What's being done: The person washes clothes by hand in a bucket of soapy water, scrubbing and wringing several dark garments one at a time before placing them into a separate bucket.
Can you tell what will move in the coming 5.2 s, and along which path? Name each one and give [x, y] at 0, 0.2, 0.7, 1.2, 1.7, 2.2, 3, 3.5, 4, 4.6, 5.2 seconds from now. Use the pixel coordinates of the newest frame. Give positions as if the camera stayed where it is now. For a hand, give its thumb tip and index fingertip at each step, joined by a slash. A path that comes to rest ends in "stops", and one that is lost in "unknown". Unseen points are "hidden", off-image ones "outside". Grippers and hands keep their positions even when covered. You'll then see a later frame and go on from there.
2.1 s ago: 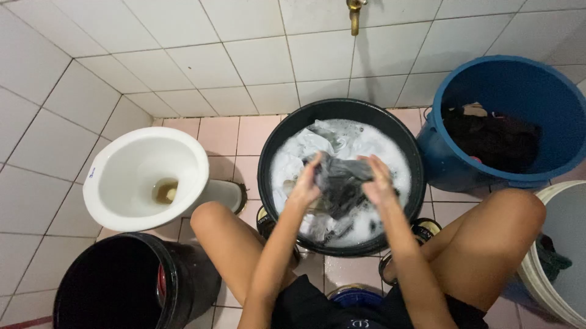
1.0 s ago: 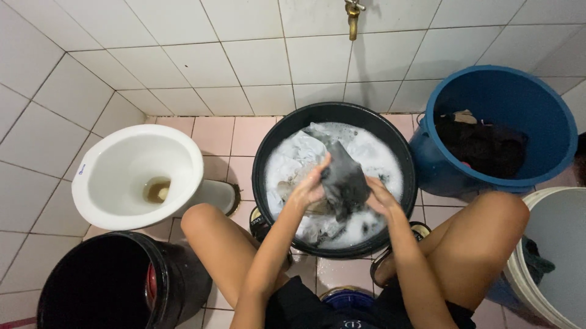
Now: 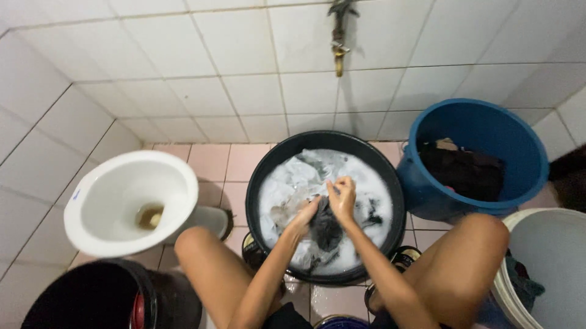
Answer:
dark grey garment: [326, 222] [321, 213] [325, 204] [335, 225] [323, 214] [332, 219] [322, 205] [327, 211] [325, 194] [325, 215] [328, 199]
left hand: [320, 198]/[321, 202] [311, 205]/[302, 194] [292, 174]/[297, 174] [311, 193]/[323, 191] [303, 191]/[310, 192] [318, 192]/[326, 190] [291, 182]/[306, 187] [320, 195]/[332, 198] [294, 177]/[314, 174] [313, 191]/[320, 195] [320, 179]/[321, 184]
right hand: [326, 184]/[332, 189] [325, 186]/[330, 188] [343, 184]/[338, 181] [311, 199]/[316, 192] [344, 190]/[343, 192] [312, 191]/[315, 197] [335, 194]/[332, 193] [303, 173]/[311, 175] [349, 196]/[342, 192] [314, 197]/[318, 202] [346, 183]/[347, 181]

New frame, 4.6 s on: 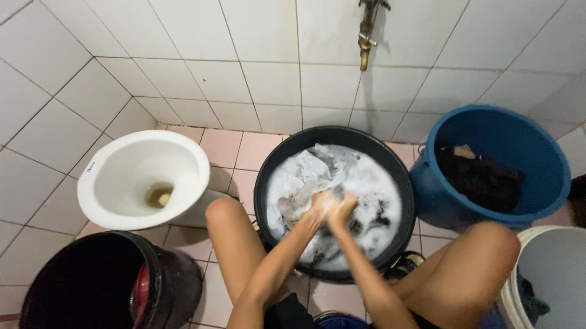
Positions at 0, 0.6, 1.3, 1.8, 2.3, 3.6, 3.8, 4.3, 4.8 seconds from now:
dark grey garment: [337, 208] [344, 192] [339, 192] [334, 214] [338, 207] [339, 214] [345, 209] [349, 203] [340, 211]
left hand: [328, 183]/[335, 188] [340, 170]/[338, 176] [317, 162]/[325, 164] [324, 184]/[336, 187] [345, 198]/[345, 193] [338, 182]/[350, 188] [347, 190]/[349, 192] [334, 179]/[339, 177] [336, 190]/[342, 194]
right hand: [329, 189]/[332, 194] [364, 179]/[364, 177] [378, 188]/[366, 186] [320, 178]/[327, 188] [342, 170]/[342, 176] [339, 170]/[345, 181] [348, 176]/[354, 183] [320, 195]/[321, 193] [323, 189]/[328, 194]

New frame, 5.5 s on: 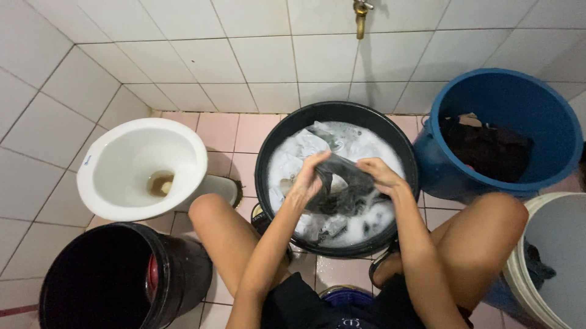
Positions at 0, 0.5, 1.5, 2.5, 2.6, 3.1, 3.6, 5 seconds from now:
dark grey garment: [342, 183] [335, 197] [345, 192] [346, 186] [344, 180] [342, 201] [343, 194] [342, 180]
left hand: [326, 155]/[330, 156] [331, 167]/[336, 167] [325, 154]/[331, 158] [338, 164]/[340, 163] [321, 150]/[326, 151] [329, 169]/[340, 170] [343, 167]/[348, 169] [336, 159]/[345, 163]
right hand: [356, 163]/[351, 169] [323, 164]/[327, 167] [367, 164]/[365, 166] [354, 154]/[362, 165] [369, 164]/[366, 169] [327, 167]/[334, 170] [338, 151]/[345, 161] [341, 154]/[350, 156]

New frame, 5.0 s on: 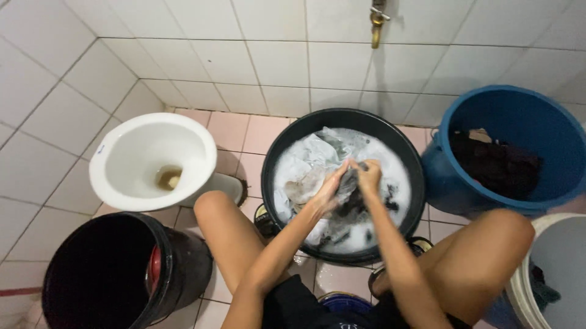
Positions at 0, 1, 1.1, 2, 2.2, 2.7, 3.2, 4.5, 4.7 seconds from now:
dark grey garment: [350, 188] [357, 203] [350, 200] [358, 180] [351, 192] [345, 196] [351, 192] [343, 187] [347, 186]
left hand: [345, 167]/[355, 172] [337, 169]/[347, 170] [339, 174]/[350, 174] [327, 151]/[334, 150] [334, 163]/[343, 162] [339, 168]/[349, 172] [345, 167]/[349, 168] [334, 163]/[338, 161] [306, 149]/[320, 145]
right hand: [351, 163]/[359, 166] [328, 182]/[335, 180] [334, 176]/[339, 175] [382, 180]/[377, 174] [344, 175]/[345, 171] [330, 177]/[334, 182] [368, 183]/[359, 184] [352, 168]/[347, 174] [370, 174]/[362, 170]

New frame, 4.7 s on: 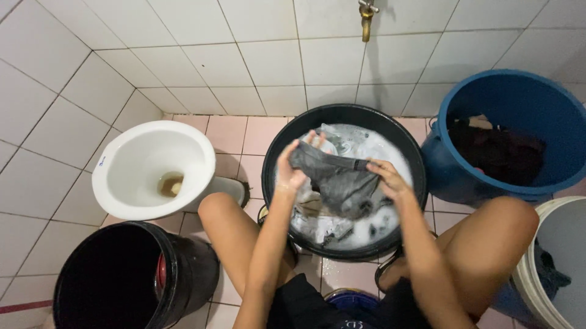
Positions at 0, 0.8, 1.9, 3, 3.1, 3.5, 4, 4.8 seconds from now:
dark grey garment: [342, 181] [344, 195] [333, 185] [343, 158] [347, 163] [337, 187] [354, 166] [368, 165]
left hand: [300, 146]/[314, 142] [331, 166]/[342, 171] [333, 168]/[341, 171] [325, 137]/[336, 134] [307, 137]/[321, 134] [335, 170]/[344, 172] [340, 171]/[337, 170] [361, 162]/[359, 163]
right hand: [366, 168]/[357, 164] [323, 171]/[325, 172] [324, 179]/[329, 178] [354, 185]/[353, 179] [373, 174]/[366, 171] [324, 177]/[328, 175] [359, 173]/[362, 156] [348, 175]/[358, 163]

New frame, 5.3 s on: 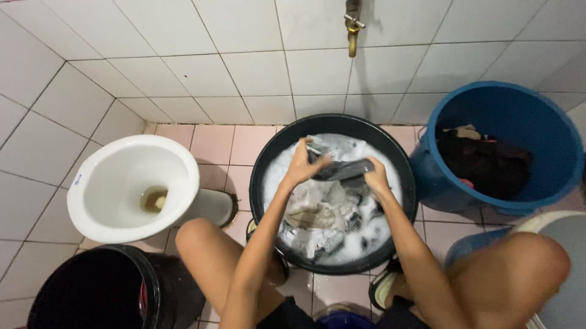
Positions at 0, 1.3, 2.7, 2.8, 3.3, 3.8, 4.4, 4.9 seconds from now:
dark grey garment: [342, 169] [342, 169] [329, 185] [329, 187] [322, 183] [382, 150] outside hidden
left hand: [330, 161]/[316, 141] [354, 157]/[349, 151] [338, 159]/[333, 168] [341, 166]/[335, 177] [318, 149]/[322, 169] [382, 136]/[380, 134] [545, 163]/[546, 151] [335, 201]/[335, 188]
right hand: [364, 169]/[357, 159] [356, 168]/[322, 172] [338, 176]/[309, 189] [321, 195]/[309, 196] [314, 191]/[319, 188] [378, 163]/[396, 146] outside [353, 209]/[351, 185]

